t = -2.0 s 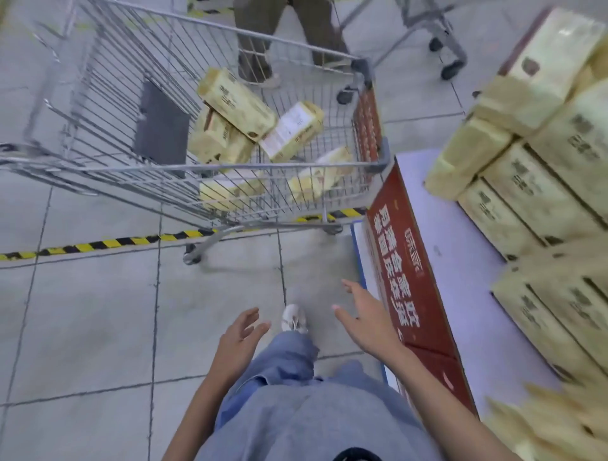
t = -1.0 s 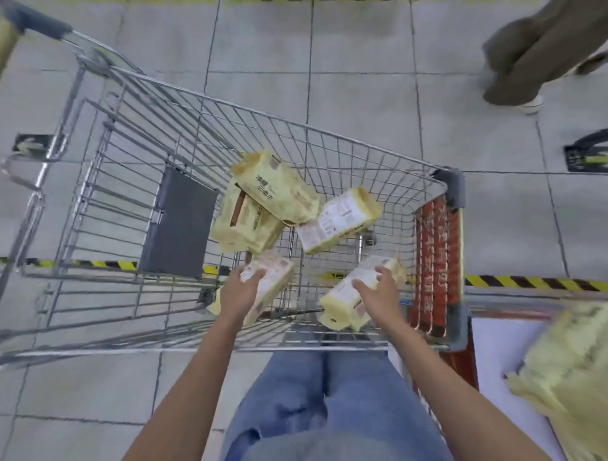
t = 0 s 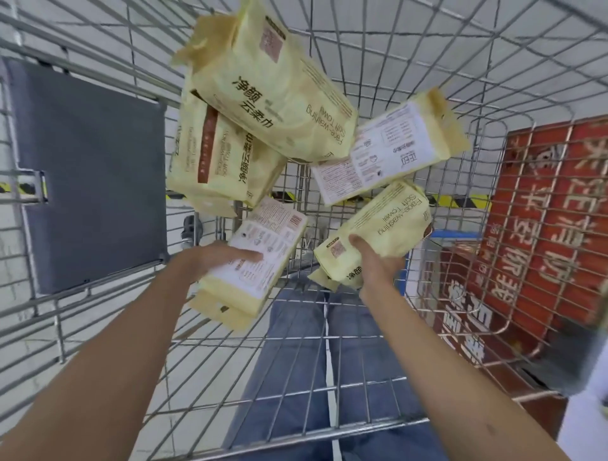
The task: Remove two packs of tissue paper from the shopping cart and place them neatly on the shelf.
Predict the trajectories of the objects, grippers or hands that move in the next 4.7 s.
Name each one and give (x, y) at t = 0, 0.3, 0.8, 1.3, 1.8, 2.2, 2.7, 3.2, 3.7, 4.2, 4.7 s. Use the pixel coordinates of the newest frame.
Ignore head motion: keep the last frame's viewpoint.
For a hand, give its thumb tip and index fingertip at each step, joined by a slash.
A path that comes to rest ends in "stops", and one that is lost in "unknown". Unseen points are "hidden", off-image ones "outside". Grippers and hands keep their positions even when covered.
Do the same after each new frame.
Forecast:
yellow tissue pack: (255, 257) (260, 260) (251, 304) (234, 376) outside outside outside outside outside outside outside
yellow tissue pack: (374, 235) (390, 242) (528, 283) outside outside outside outside outside outside outside outside
left hand: (262, 262)/(255, 260) (268, 263)/(264, 262) (260, 350)/(257, 281) (220, 433)/(247, 356) outside outside outside outside outside outside outside
right hand: (346, 237)/(382, 250) (367, 246)/(397, 254) (476, 296)/(470, 260) outside/(588, 353) outside outside outside outside outside outside outside

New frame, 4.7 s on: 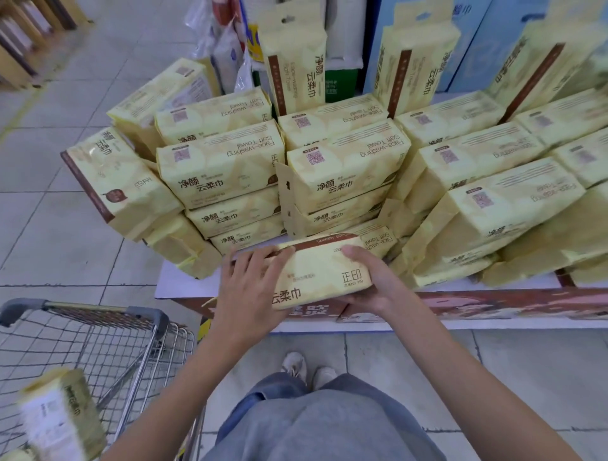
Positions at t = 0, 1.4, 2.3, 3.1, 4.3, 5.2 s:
yellow tissue pack: (304, 273) (349, 231) (354, 231) (368, 226) stops
left hand: (298, 303)/(278, 244) (334, 265)/(304, 219) (343, 246)/(315, 220) (279, 406)/(267, 398) outside outside
right hand: (336, 255)/(328, 255) (372, 216)/(387, 220) (380, 215)/(373, 227) (316, 337)/(313, 325) outside (52, 418)/(71, 406)

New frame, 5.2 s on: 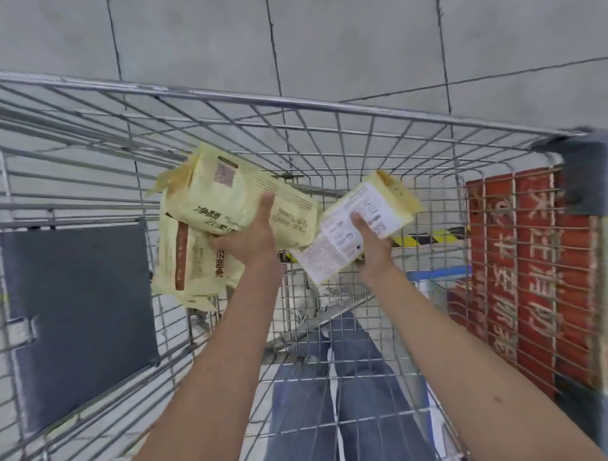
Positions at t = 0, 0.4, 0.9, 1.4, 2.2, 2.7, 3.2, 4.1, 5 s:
yellow tissue pack: (242, 200) (242, 203) (220, 276) (148, 450) hidden outside hidden outside hidden
yellow tissue pack: (356, 226) (353, 226) (389, 269) (456, 380) outside outside outside outside outside
left hand: (270, 191)/(215, 229) (271, 198)/(217, 218) (241, 272)/(191, 277) outside/(125, 384) unknown
right hand: (346, 218)/(355, 220) (342, 221)/(360, 222) (375, 270)/(391, 255) (457, 418)/(461, 341) outside outside outside outside outside

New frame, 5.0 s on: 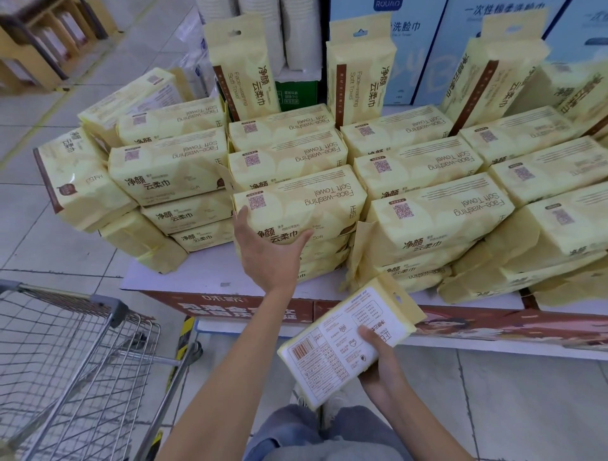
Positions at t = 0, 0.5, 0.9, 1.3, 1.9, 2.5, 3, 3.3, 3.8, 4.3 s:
yellow tissue pack: (349, 340) (348, 348) (334, 364) (269, 363) (114, 286) (139, 288) (139, 288) (161, 279) (204, 265) (217, 250)
left hand: (315, 226)/(247, 207) (296, 246)/(228, 221) (294, 352)/(284, 335) (243, 401)/(246, 375) (112, 317)/(71, 292) (73, 230)/(108, 225) (78, 268)/(95, 268) (116, 275)/(122, 277) (166, 267)/(173, 268) (180, 256)/(185, 259)
right hand: (353, 332)/(351, 320) (351, 340)/(348, 328) (336, 358)/(331, 340) (270, 359)/(268, 337) (103, 292)/(145, 271) (106, 238)/(115, 256) (182, 237)/(188, 256) (189, 265)/(197, 275) (221, 258)/(240, 262) (231, 244)/(253, 251)

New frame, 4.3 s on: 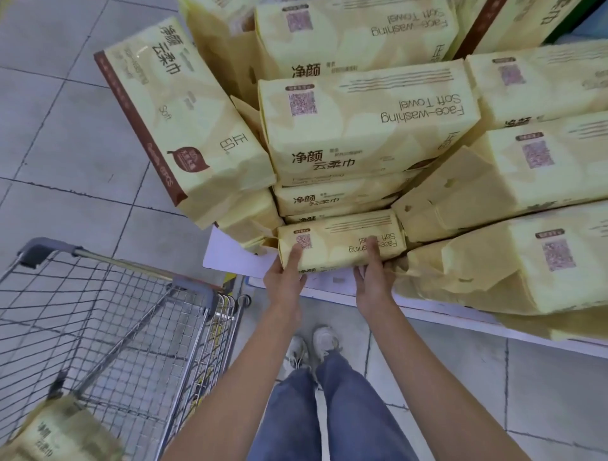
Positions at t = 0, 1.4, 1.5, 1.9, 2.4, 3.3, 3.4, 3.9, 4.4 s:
yellow tissue pack: (341, 240) hidden hidden hidden hidden hidden hidden hidden (328, 286)
yellow tissue pack: (65, 432) (65, 432) (65, 432) (65, 432) (66, 434) (55, 442) (51, 440) outside outside
left hand: (299, 247)/(297, 246) outside outside outside outside outside outside outside outside
right hand: (365, 237)/(378, 242) outside outside outside/(21, 449) (49, 441)/(79, 419) (33, 450)/(65, 413) (25, 446)/(57, 405) outside outside

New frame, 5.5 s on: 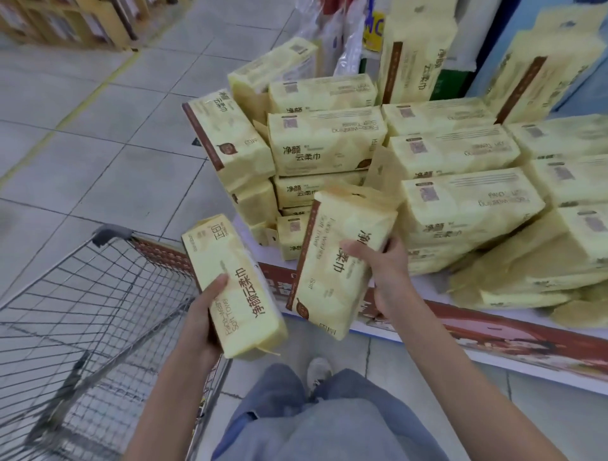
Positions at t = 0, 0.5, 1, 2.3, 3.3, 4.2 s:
yellow tissue pack: (234, 286) (212, 264) (218, 252) (246, 255) (285, 210) (285, 159)
yellow tissue pack: (342, 259) (318, 203) (327, 205) (321, 202) stops
left hand: (230, 280)/(241, 275) (207, 257)/(220, 254) (213, 244)/(224, 243) (266, 263)/(213, 220) (237, 198)/(241, 183) (272, 95)/(270, 63)
right hand: (333, 244)/(358, 222) (294, 219)/(295, 167) (304, 234)/(289, 185) (257, 198)/(278, 190) (274, 152)/(284, 135) (287, 142)/(283, 119)

